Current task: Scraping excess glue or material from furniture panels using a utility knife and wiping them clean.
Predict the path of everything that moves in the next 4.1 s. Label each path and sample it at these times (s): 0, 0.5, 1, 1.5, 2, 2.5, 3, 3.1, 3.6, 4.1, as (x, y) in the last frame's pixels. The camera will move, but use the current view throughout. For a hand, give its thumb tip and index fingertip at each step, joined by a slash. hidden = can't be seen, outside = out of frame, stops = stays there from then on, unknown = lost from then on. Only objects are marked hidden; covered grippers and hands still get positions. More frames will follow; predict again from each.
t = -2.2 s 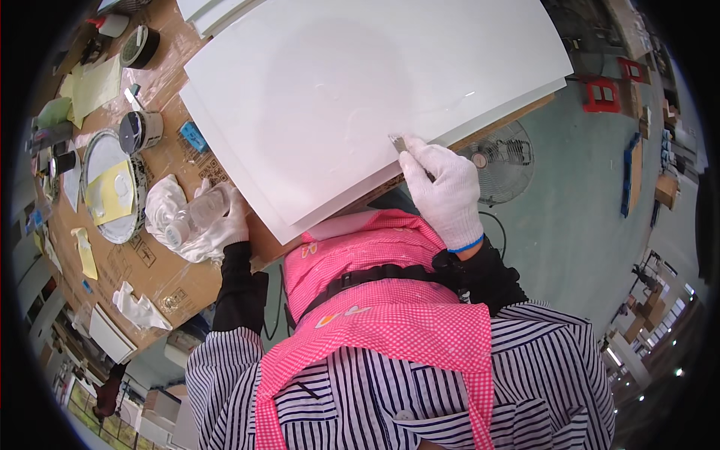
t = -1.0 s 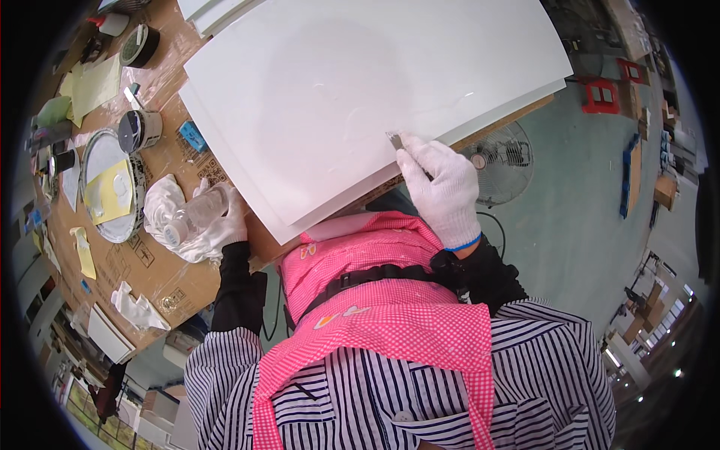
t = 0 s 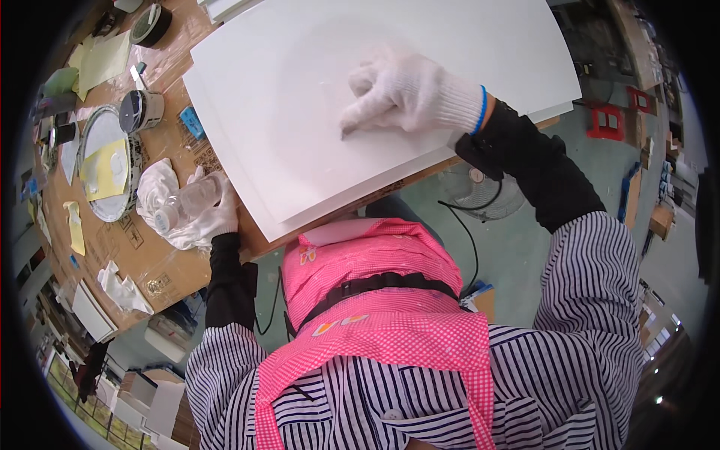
utility knife: (347, 130) (396, 163) (410, 160) (408, 153) (351, 188) (339, 153) (323, 167) (416, 128) (474, 108) (407, 101)
right hand: (361, 119)/(342, 119) (398, 168)/(389, 148) (408, 164)/(402, 145) (408, 157)/(404, 139) (356, 191)/(347, 176) (343, 155)/(332, 137) (339, 179)/(327, 158) (421, 143)/(416, 122) (479, 119)/(472, 101) (407, 114)/(401, 95)

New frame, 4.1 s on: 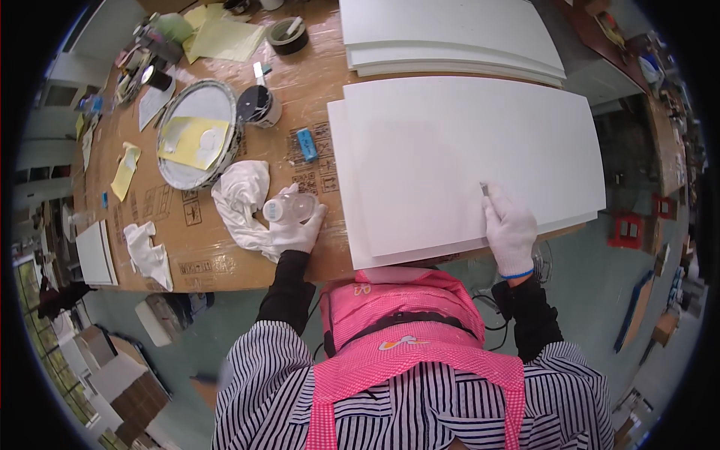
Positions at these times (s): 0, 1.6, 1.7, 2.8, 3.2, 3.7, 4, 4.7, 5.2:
utility knife: (486, 192) (387, 177) (382, 173) (379, 182) (379, 152) outside (416, 53) (359, 93) (388, 187)
left hand: (319, 209)/(291, 187) (401, 264)/(344, 234) (400, 264)/(346, 235) (395, 260)/(352, 233) (382, 257)/(339, 233) (529, 155)/(509, 163) (553, 182)/(546, 192) (394, 253)/(348, 222) (391, 249)/(352, 223)
right hand: (484, 203)/(483, 187) (385, 161)/(379, 157) (380, 160)/(377, 158) (384, 159)/(365, 156) (382, 163)/(375, 155) (420, 11)/outside (423, 61)/(418, 57) (365, 100)/(358, 93) (394, 176)/(374, 170)

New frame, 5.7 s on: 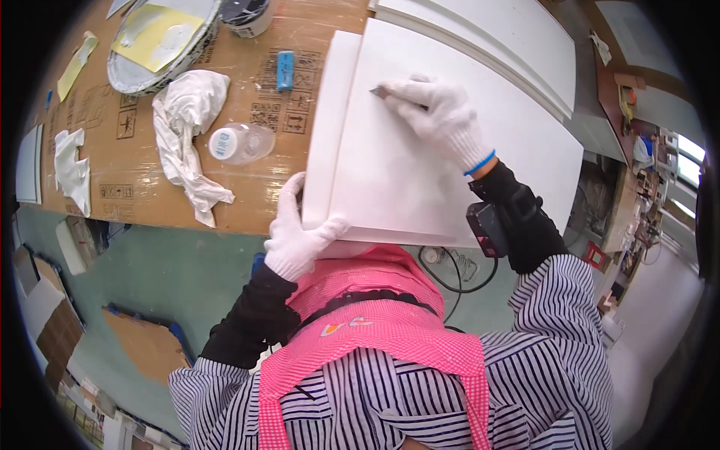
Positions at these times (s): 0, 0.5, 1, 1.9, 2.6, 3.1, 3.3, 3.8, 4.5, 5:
utility knife: (382, 93) (365, 146) (382, 88) (273, 207) (268, 181) stops
clear plastic bottle: (242, 143) (242, 143) (242, 143) (240, 114) (104, 166) (120, 142) (125, 144) (122, 150) stops
large white wiping cloth: (186, 130) (186, 130) (186, 130) (186, 130) (173, 133) (145, 110) (366, 137) (563, 147) (412, 51) (332, 96)
left hand: (342, 220)/(301, 176) (342, 218)/(302, 174) (343, 214)/(301, 171) (272, 130)/(247, 96) (140, 140)/(118, 141) (125, 135)/(130, 121) (148, 144)/(126, 141) (324, 224)/(310, 153) (341, 230)/(320, 151) (335, 223)/(319, 153)
right hand: (386, 109)/(372, 98) (385, 148)/(374, 140) (390, 117)/(374, 108) (287, 214)/(280, 201) (199, 176)/(200, 134) (139, 130)/(155, 98) (458, 103)/(456, 36) (543, 142)/(569, 136) (399, 70)/(421, 26) (321, 142)/(308, 139)

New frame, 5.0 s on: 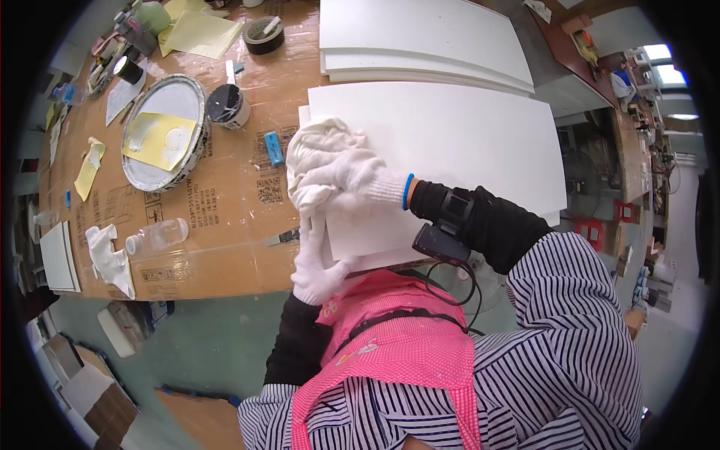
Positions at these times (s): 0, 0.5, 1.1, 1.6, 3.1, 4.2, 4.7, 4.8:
large white wiping cloth: (318, 157) (454, 174) (367, 201) (519, 172) (500, 143) (552, 127) (479, 123) (470, 101)
left hand: (351, 260)/(322, 206) (354, 261)/(318, 203) (355, 262)/(325, 197) (345, 264)/(307, 199) (308, 251)/(288, 209) (298, 254)/(281, 214) (413, 242)/(405, 213) (493, 230)/(483, 228)
right hand: (321, 197)/(309, 198) (476, 176)/(470, 162) (356, 234)/(332, 207) (504, 183)/(511, 175) (499, 152)/(498, 136) (545, 128)/(557, 117) (476, 135)/(485, 109) (473, 116)/(485, 93)

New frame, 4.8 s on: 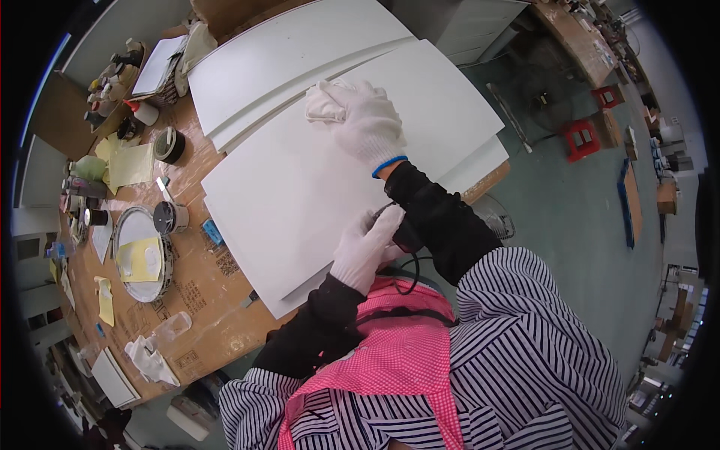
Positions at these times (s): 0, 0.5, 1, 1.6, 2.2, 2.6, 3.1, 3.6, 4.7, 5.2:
large white wiping cloth: (328, 103) (407, 112) (468, 114) (359, 202) (513, 106) (440, 160) (479, 147) (502, 132) (395, 52) (233, 213)
left hand: (390, 217)/(396, 214) (355, 219)/(365, 215) (275, 257)/(245, 237) (272, 252)/(244, 232) (278, 254)/(251, 233) (274, 257)/(248, 236) (275, 258)/(249, 235) (275, 257)/(250, 234) (286, 261)/(255, 240) (295, 247)/(264, 230)
right hand: (334, 117)/(333, 88) (393, 104)/(390, 92) (456, 124)/(457, 104) (347, 232)/(331, 206) (505, 92)/(506, 94) (438, 170)/(428, 152) (473, 158)/(474, 138) (505, 143)/(505, 132) (387, 59)/(387, 51) (232, 225)/(209, 214)

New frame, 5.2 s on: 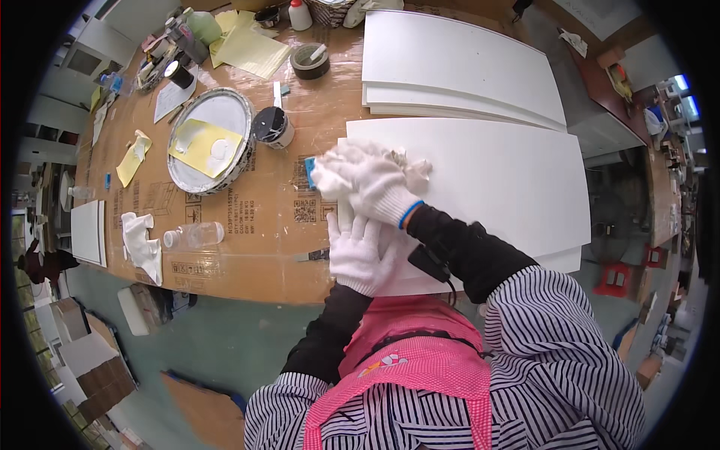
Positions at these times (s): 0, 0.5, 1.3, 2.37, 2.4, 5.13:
large white wiping cloth: (349, 171) (497, 126) (397, 254) (529, 218) (543, 218) (363, 174)
white furniture panel: (467, 197) (466, 198) (463, 192) (477, 200) (473, 197) (458, 234)
left hand: (392, 241)/(376, 209) (313, 228)/(314, 205) (356, 193)/(358, 165) (343, 192)/(346, 166) (344, 191)/(347, 165) (340, 262)/(314, 233)
right hand: (340, 181)/(324, 156) (483, 132)/(485, 114) (393, 273)/(381, 255) (523, 220)/(532, 197) (541, 218)/(551, 198) (358, 169)/(368, 155)

